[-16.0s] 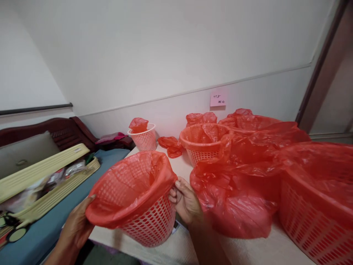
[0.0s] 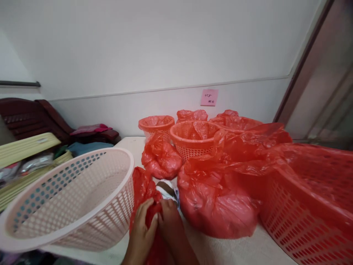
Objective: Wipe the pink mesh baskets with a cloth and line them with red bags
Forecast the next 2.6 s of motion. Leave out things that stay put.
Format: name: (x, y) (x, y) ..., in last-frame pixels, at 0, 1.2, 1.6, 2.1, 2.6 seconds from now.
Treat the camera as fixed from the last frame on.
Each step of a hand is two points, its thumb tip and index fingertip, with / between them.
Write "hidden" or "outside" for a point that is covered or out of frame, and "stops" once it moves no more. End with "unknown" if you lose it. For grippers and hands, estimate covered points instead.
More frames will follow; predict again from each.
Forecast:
empty red plastic bag: (145, 200) (145, 211) (145, 211) (143, 213) (144, 214)
brown and white striped cloth: (169, 193) (166, 196) (165, 198) (164, 222) (177, 219)
left hand: (154, 213)/(153, 200) (142, 248)/(143, 229) (142, 245)/(143, 227) (139, 245)/(144, 230) (146, 242)/(144, 230)
right hand: (162, 210)/(156, 203) (157, 212)/(156, 196) (160, 218)/(159, 195) (165, 233)/(161, 217) (185, 224)/(181, 221)

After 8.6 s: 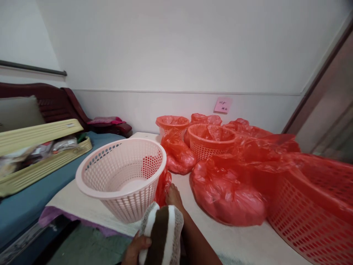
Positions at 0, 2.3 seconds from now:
left hand: (150, 238)/(156, 218) (144, 243)/(149, 222)

